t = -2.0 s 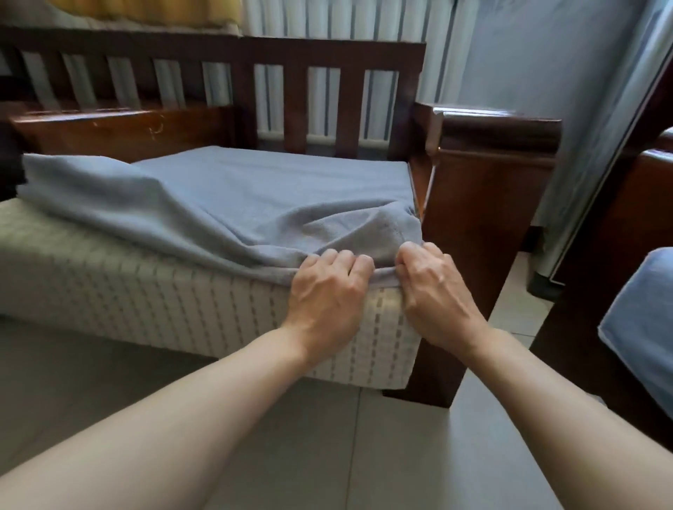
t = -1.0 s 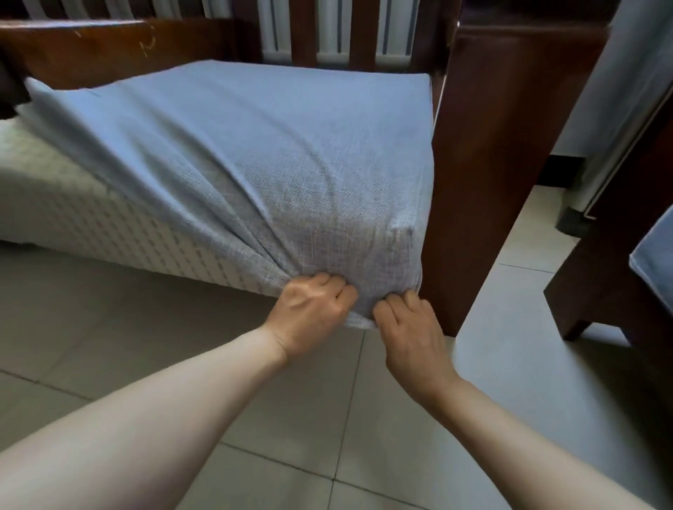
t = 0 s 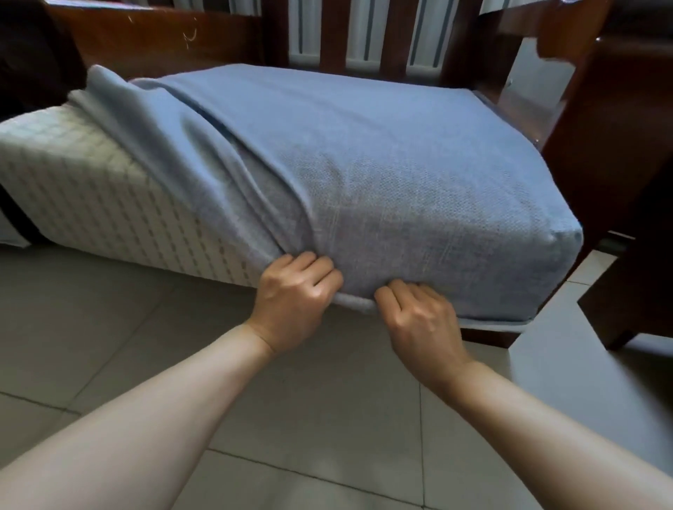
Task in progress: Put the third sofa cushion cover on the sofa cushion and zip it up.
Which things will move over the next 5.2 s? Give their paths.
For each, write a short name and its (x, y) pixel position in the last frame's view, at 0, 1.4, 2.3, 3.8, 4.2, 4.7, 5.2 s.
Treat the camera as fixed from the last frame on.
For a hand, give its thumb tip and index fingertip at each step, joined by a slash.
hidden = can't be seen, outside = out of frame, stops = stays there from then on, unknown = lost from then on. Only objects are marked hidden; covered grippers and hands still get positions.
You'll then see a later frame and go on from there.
blue-grey fabric cushion cover: (352, 179) (388, 183) (373, 194) (376, 65) outside outside outside
cream patterned sofa cushion: (205, 226) (261, 262) (243, 249) (208, 132) outside outside outside
left hand: (326, 270)/(329, 285) (450, 318)/(451, 324) (402, 289)/(400, 299) (275, 122)/(286, 105) outside outside outside
right hand: (397, 292)/(389, 307) (520, 302)/(497, 302) (498, 329)/(479, 319) (384, 117)/(352, 94) outside outside outside

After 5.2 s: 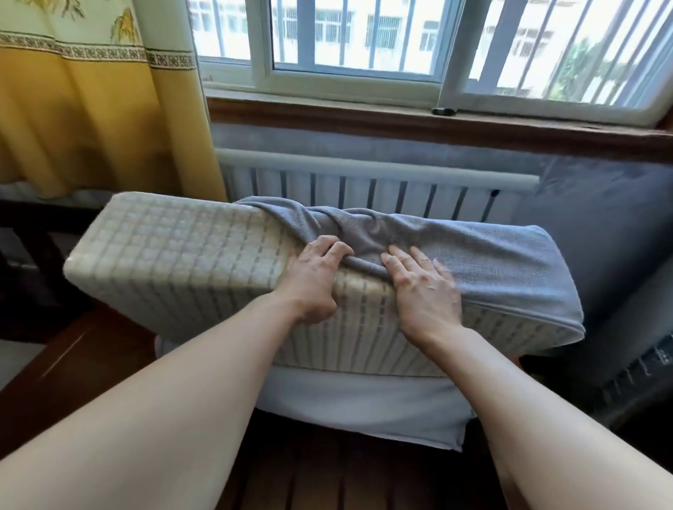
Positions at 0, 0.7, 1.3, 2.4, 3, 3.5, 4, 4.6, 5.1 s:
blue-grey fabric cushion cover: (410, 252) (412, 195) (385, 186) (302, 164) (267, 161) (258, 171) (248, 176) (242, 172) (228, 173)
cream patterned sofa cushion: (316, 294) (315, 230) (292, 226) (269, 211) (244, 206) (240, 216) (241, 229) (236, 228) (224, 231)
left hand: (325, 293)/(351, 250) (339, 195)/(348, 193) (311, 165)/(314, 159) (214, 159)/(206, 164) (190, 149)/(183, 160) (164, 164)/(164, 167) (145, 191)/(130, 202) (131, 205)/(130, 195) (135, 208)/(140, 210)
right hand: (404, 276)/(383, 241) (392, 203)/(385, 208) (358, 182)/(353, 181) (253, 160)/(251, 160) (216, 156)/(219, 161) (163, 236)/(198, 179) (164, 222)/(193, 217) (173, 198)/(197, 202) (159, 189)/(160, 189)

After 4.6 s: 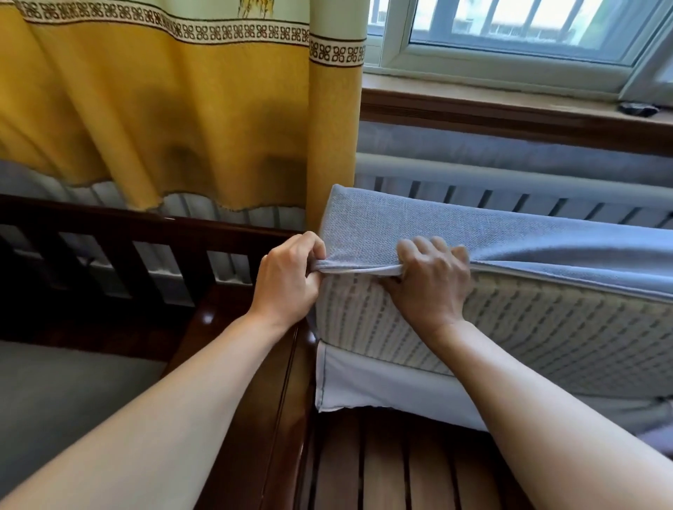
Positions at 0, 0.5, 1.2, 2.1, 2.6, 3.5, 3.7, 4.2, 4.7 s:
blue-grey fabric cushion cover: (494, 244) (460, 237) (467, 242) (551, 252) (585, 254) outside outside (619, 232) outside
cream patterned sofa cushion: (494, 326) (463, 322) (477, 331) (546, 325) (568, 328) outside (663, 354) (596, 329) (632, 353)
left hand: (313, 268)/(318, 259) (302, 262)/(305, 263) (331, 260)/(319, 271) (496, 283)/(520, 275) (652, 306)/(662, 273) outside outside outside outside
right hand: (371, 263)/(406, 270) (356, 252)/(347, 247) (346, 249)/(356, 265) (622, 299)/(614, 305) outside outside outside (666, 415)/(652, 397) outside

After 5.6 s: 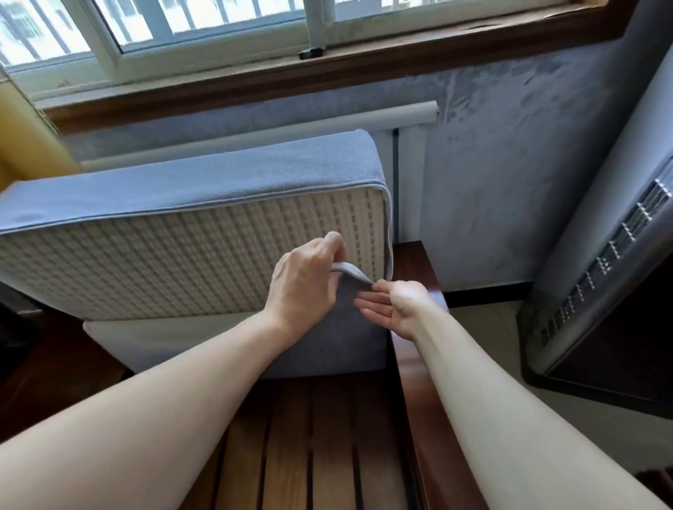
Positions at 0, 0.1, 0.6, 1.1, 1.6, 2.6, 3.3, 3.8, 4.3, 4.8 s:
blue-grey fabric cushion cover: (221, 189) (222, 189) (264, 251) (288, 265) (294, 275) (295, 271) (292, 265) (275, 264) (248, 256) (201, 251)
cream patterned sofa cushion: (210, 268) (211, 264) (183, 249) (208, 221) (226, 218) (229, 211) (221, 214) (194, 218) (156, 224) (120, 227)
left hand: (332, 271)/(337, 261) (328, 257)/(337, 253) (373, 194)/(379, 193) (371, 172)/(378, 170) (376, 170)/(374, 166) (377, 167)/(373, 164) (374, 179)/(363, 175) (345, 189)/(339, 191) (273, 188)/(270, 188) (193, 221)/(203, 217)
right hand: (376, 287)/(364, 290) (383, 286)/(370, 289) (394, 270)/(382, 265) (402, 283)/(393, 282) (396, 305)/(389, 295) (388, 282)/(379, 280) (401, 187)/(394, 195) (389, 169)/(382, 187) (367, 164)/(363, 180) (345, 170)/(338, 185)

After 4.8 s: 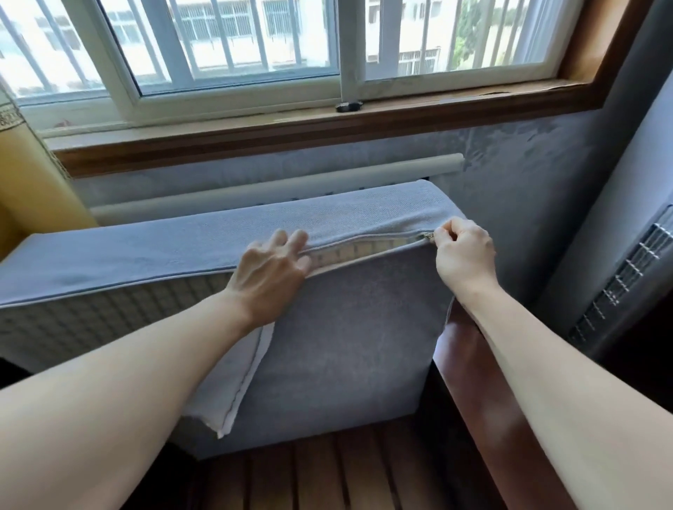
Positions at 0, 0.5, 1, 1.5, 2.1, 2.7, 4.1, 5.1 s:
blue-grey fabric cushion cover: (289, 315) (247, 320) (235, 318) (176, 335) (179, 335) (141, 341) (118, 337) (136, 326)
cream patterned sofa cushion: (200, 294) (239, 270) (235, 270) (149, 286) (123, 296) (92, 298) (118, 337) (136, 326)
left hand: (275, 282)/(286, 277) (197, 284)/(206, 282) (208, 270)/(217, 274) (49, 290)/(63, 289) (18, 314)/(22, 310) outside outside outside
right hand: (444, 226)/(437, 241) (440, 231)/(435, 243) (347, 248)/(345, 259) (225, 266)/(232, 276) (190, 271)/(195, 280) (187, 275)/(192, 286) (23, 302)/(20, 294) (37, 295)/(36, 288)

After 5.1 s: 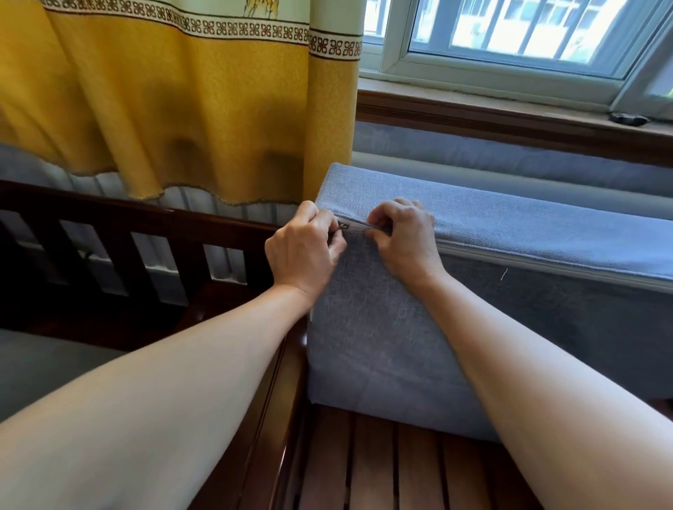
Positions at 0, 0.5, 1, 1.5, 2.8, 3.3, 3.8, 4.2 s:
blue-grey fabric cushion cover: (484, 294) (480, 294) (455, 294) (435, 294) (423, 333) (467, 327) (532, 316) (551, 341)
cream patterned sofa cushion: (484, 294) (480, 294) (455, 294) (435, 294) (423, 333) (467, 327) (532, 316) (551, 341)
left hand: (337, 234)/(330, 235) (295, 222)/(295, 233) (302, 238)/(298, 248) (301, 257)/(294, 267) (304, 320)/(300, 320) (314, 275)/(293, 251) (458, 281)/(482, 216) (478, 311)/(495, 267)
right hand: (367, 228)/(368, 221) (365, 226)/(363, 214) (333, 224)/(331, 224) (325, 226)/(318, 226) (333, 256)/(309, 235) (330, 259)/(308, 222) (569, 288)/(581, 218) (584, 337)/(587, 272)

